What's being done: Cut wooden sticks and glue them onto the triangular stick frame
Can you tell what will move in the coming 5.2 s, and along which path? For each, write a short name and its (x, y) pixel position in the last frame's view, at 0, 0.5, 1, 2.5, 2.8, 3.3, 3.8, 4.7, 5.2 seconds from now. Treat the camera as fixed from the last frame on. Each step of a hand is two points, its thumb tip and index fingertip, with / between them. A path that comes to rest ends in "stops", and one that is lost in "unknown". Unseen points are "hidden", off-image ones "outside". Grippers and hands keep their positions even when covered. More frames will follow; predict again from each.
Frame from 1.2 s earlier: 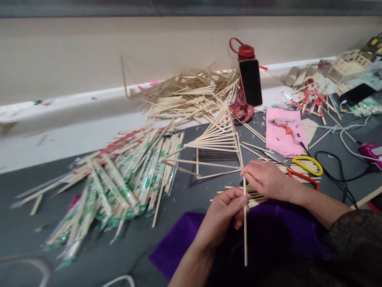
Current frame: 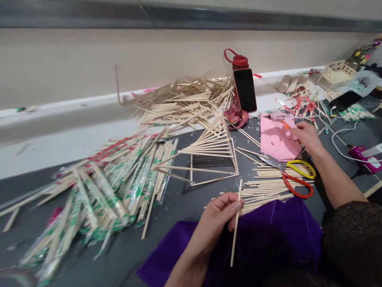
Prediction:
wooden stick: (236, 223) (234, 219) (227, 214) (228, 213) (228, 212) (227, 213) (227, 213) (227, 214) (227, 216)
pink hot glue gun: (285, 121) (290, 126) (268, 156) hidden (262, 166) (262, 166) (261, 168) (264, 167) (264, 163)
left hand: (244, 201)/(240, 209) (238, 198)/(237, 204) (228, 195)/(230, 198) (226, 196)/(231, 199) (226, 196)/(231, 199) (225, 196)/(230, 199) (225, 195)/(229, 199) (226, 195)/(230, 199) (227, 198)/(233, 201)
right hand: (289, 130)/(290, 131) (287, 142)/(284, 138) (267, 177)/(266, 168) unknown

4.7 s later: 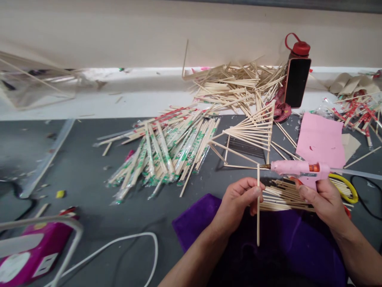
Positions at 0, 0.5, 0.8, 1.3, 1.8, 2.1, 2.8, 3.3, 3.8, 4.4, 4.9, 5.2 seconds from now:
wooden stick: (258, 205) (259, 207) (258, 206) (258, 205) (259, 206) (259, 208) (195, 173) (207, 173) (207, 172) stops
pink hot glue gun: (303, 171) (303, 167) (301, 168) (302, 169) (304, 168) (303, 167) (308, 174) (300, 178) stops
left hand: (262, 187)/(262, 191) (264, 190)/(264, 194) (262, 189)/(263, 193) (262, 187)/(262, 191) (264, 188)/(263, 192) (265, 190)/(264, 193) (196, 170)/(190, 171) (209, 170)/(204, 170) (207, 168)/(203, 169) stops
right hand: (299, 187)/(296, 182) (301, 182)/(297, 177) (300, 183)/(297, 180) (299, 186)/(294, 180) (301, 184)/(300, 186) (299, 183)/(298, 180) (301, 191)/(297, 188) (296, 195)/(293, 191) (297, 194)/(292, 186) (297, 193)/(295, 190) (298, 193)/(298, 196) (298, 192)/(299, 196)

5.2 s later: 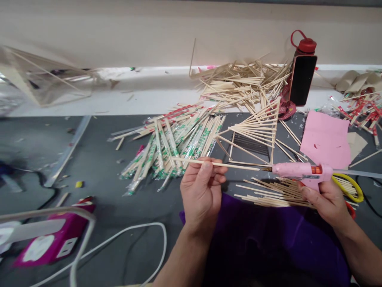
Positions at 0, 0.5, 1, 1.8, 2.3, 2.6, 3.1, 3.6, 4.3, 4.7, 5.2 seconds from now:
wooden stick: (216, 164) (213, 164) (231, 169) (229, 170) (236, 176) (244, 171) (256, 141) (252, 143) (252, 144) stops
pink hot glue gun: (306, 173) (320, 156) (342, 135) (332, 135) stops
left hand: (213, 159)/(209, 162) (213, 160)/(209, 161) (232, 166)/(227, 164) (230, 167)/(226, 168) (240, 179)/(234, 180) (248, 176)/(243, 174) (201, 145)/(193, 132) (223, 141)/(216, 133) (223, 138)/(219, 133) (221, 140)/(219, 136) (220, 140)/(220, 136)
right hand: (301, 189)/(302, 192) (314, 172)/(313, 167) (339, 141)/(342, 145) (326, 145)/(323, 142) (243, 186)/(248, 185) (252, 174)/(251, 179) (259, 141)/(257, 148) (253, 144)/(252, 147) (252, 144)/(251, 149) (253, 146)/(251, 150) (252, 148)/(251, 152)

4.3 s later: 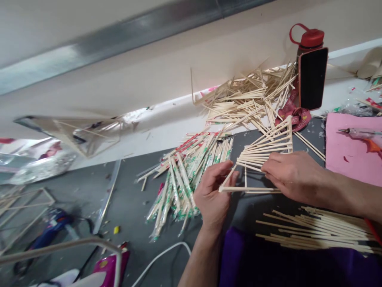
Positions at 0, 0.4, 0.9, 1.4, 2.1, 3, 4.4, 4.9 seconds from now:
right hand: (269, 172)/(269, 176) (271, 174)/(269, 178) (270, 177)/(269, 180) (270, 176)/(268, 182) (269, 174)/(267, 176) (270, 167)/(265, 165) (301, 178)/(297, 182) (299, 176)/(295, 179)

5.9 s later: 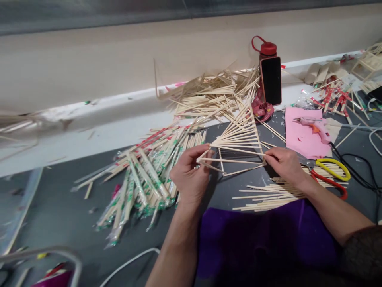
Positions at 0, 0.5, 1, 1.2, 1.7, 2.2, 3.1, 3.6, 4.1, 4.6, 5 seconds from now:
wooden stick: (239, 151) (242, 146) (229, 154) (214, 179) (232, 180) (255, 187) (242, 182) (241, 181) (240, 180) (229, 185) (202, 188)
red and yellow scissors: (311, 166) (311, 166) (311, 166) (311, 166) (311, 166) (311, 166) (311, 166) (320, 167) (323, 166) (355, 169) (286, 202)
left hand: (211, 152)/(208, 148) (211, 152)/(209, 149) (210, 183)/(206, 172) (228, 191)/(231, 179) (239, 180)/(235, 177) (271, 200)/(264, 199) (255, 189)/(248, 184) (254, 185)/(247, 184) (254, 187)/(247, 184) (240, 185)/(233, 182) (200, 182)/(204, 184)
right hand: (266, 156)/(264, 160) (271, 156)/(270, 161) (265, 180)/(267, 184) (259, 204)/(262, 208) (278, 204)/(269, 198) (283, 212)/(289, 226) (319, 145)/(315, 149) (322, 167)/(321, 164) (337, 172)/(327, 150) (358, 187)/(348, 156) (285, 228)/(279, 188)

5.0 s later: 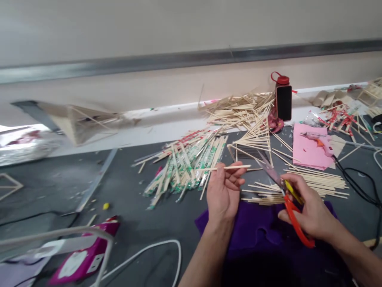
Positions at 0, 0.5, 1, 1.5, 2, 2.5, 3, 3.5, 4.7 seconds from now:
wooden stick: (224, 168) (217, 168) (217, 168) (213, 172) (215, 175) (219, 175) (224, 178) (226, 174) (230, 180)
red and yellow scissors: (282, 185) (252, 175) (253, 175) (252, 175) (253, 177) (256, 177) (260, 174) (262, 170) (263, 175)
left hand: (224, 162)/(225, 167) (214, 165)/(215, 167) (217, 165)/(218, 166) (231, 168)/(225, 168) (237, 168)/(229, 172) (239, 168)/(233, 173) (242, 170)/(238, 175) (247, 167)/(244, 165) (245, 171)/(253, 171)
right hand: (281, 214)/(279, 182) (251, 204)/(252, 171) (253, 203)/(249, 166) (253, 204)/(246, 171) (252, 206)/(245, 175) (255, 204)/(251, 170) (257, 197)/(251, 168) (258, 191)/(254, 166) (263, 196)/(253, 170)

